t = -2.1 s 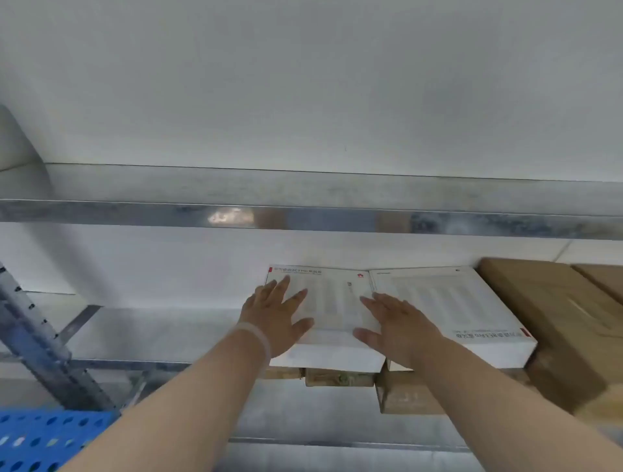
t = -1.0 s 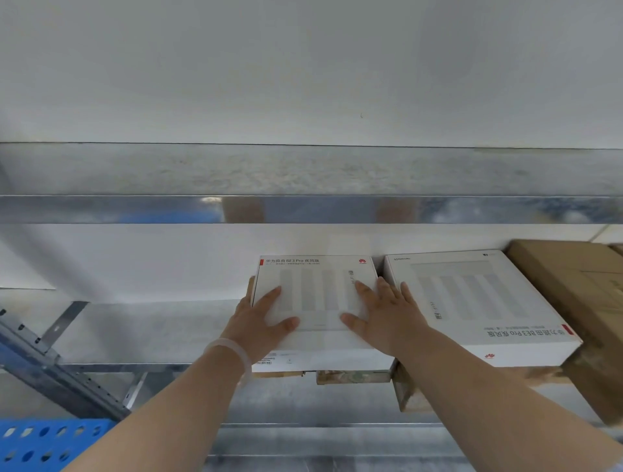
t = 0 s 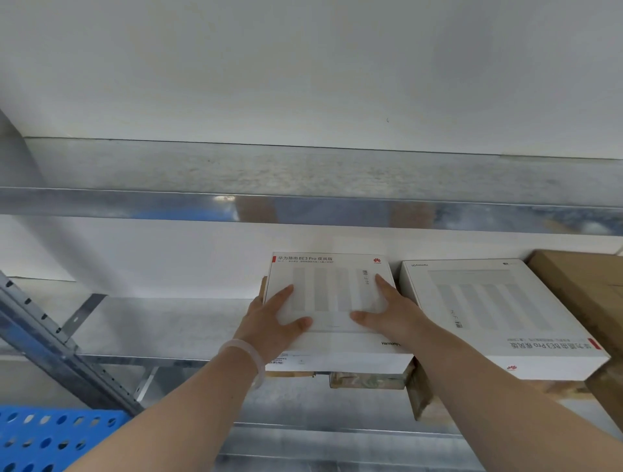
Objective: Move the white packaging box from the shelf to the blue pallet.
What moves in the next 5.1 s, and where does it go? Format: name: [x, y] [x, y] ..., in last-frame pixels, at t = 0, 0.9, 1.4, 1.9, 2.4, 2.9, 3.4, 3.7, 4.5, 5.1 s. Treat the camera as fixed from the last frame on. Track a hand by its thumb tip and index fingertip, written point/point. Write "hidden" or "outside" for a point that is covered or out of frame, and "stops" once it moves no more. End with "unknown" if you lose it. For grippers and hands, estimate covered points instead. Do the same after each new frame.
white Huawei packaging box: [334, 308] [117, 395] outside hidden outside outside outside outside outside hidden
left hand: [308, 314]/[289, 282] [76, 436]/[14, 405] outside unknown
right hand: [350, 312]/[378, 272] [153, 376]/[176, 296] outside outside outside outside outside outside outside outside

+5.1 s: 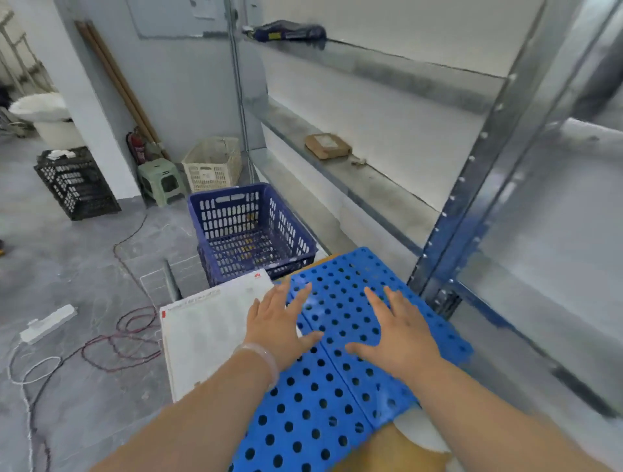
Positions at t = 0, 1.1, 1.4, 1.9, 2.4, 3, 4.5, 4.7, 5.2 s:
white Huawei packaging box: hidden hidden hidden hidden hidden hidden outside outside [286, 449]

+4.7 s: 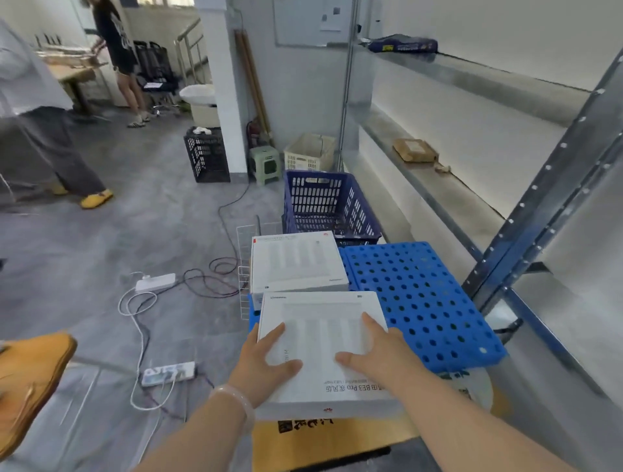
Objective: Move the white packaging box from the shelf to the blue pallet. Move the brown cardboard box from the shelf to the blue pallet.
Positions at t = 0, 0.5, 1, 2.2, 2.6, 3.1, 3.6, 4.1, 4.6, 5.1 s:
white Huawei packaging box: [324, 350] [313, 341] [310, 336] [307, 337] [292, 326] stops
left hand: [298, 358]/[282, 322] [290, 355]/[276, 322] [284, 349]/[272, 317] [282, 349]/[270, 316] [289, 333]/[268, 300] [400, 329]/[395, 280] outside unknown
right hand: [334, 353]/[366, 309] [333, 345]/[349, 304] [329, 340]/[343, 300] [327, 339]/[342, 299] [334, 326]/[350, 287] [421, 357]/[457, 305] outside unknown

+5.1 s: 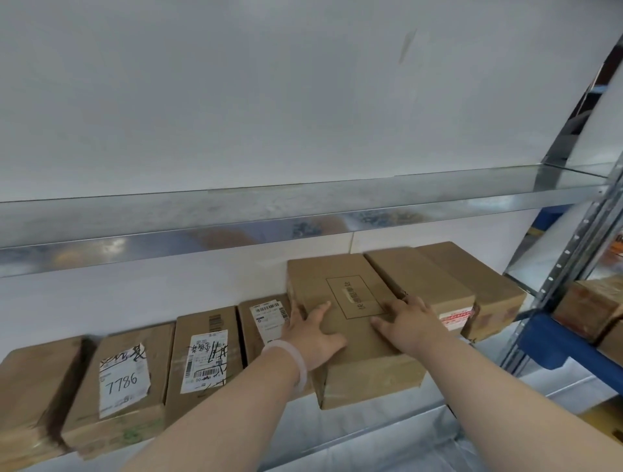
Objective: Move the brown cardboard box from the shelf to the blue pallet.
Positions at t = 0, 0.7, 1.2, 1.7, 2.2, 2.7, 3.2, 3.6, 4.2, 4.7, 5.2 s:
large brown cardboard box with printed rectangle: [352, 319] [342, 320] [181, 371] outside hidden outside hidden hidden hidden hidden outside
left hand: [346, 338]/[329, 300] [333, 339]/[305, 292] [157, 400]/[118, 342] unknown
right hand: [372, 314]/[384, 302] [348, 324]/[363, 284] [185, 371]/[214, 301] outside unknown

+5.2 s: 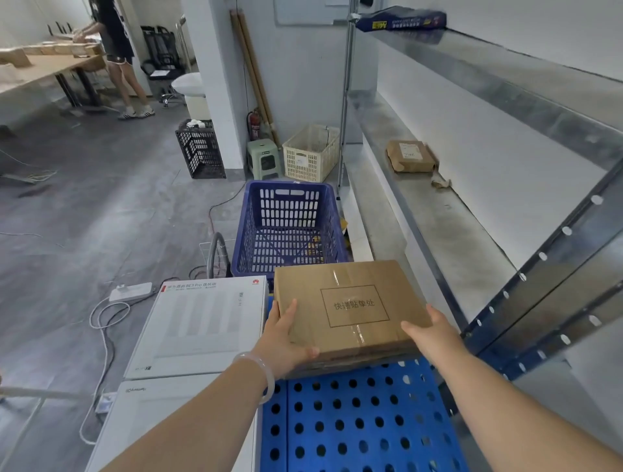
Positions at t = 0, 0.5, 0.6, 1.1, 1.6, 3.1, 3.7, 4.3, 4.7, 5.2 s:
large brown cardboard box with printed rectangle: [351, 310] [342, 311] stops
left hand: [319, 349]/[292, 295] [294, 339]/[278, 300] [291, 337]/[277, 299] [283, 337]/[273, 300] [282, 339]/[273, 301] [387, 396]/[383, 329] unknown
right hand: [401, 320]/[428, 301] [393, 324]/[415, 303] [388, 325]/[413, 299] [385, 325]/[404, 297] [385, 324]/[403, 296] [408, 432]/[464, 365] unknown

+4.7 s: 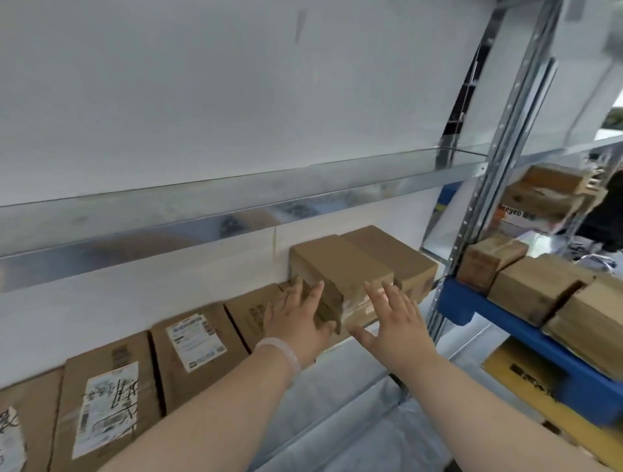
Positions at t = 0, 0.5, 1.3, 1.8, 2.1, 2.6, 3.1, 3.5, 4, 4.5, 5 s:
small brown cardboard box with red-and-white tape: [341, 275] [341, 275] [335, 273] [260, 300] [66, 451] hidden hidden hidden hidden hidden hidden
left hand: [334, 319]/[321, 279] [337, 267]/[320, 247] [334, 264]/[298, 246] [259, 298]/[210, 274] [47, 459]/outside unknown
right hand: [348, 320]/[367, 279] [358, 262]/[369, 239] [335, 261]/[332, 240] [260, 292]/[249, 254] [55, 446]/[48, 359] unknown

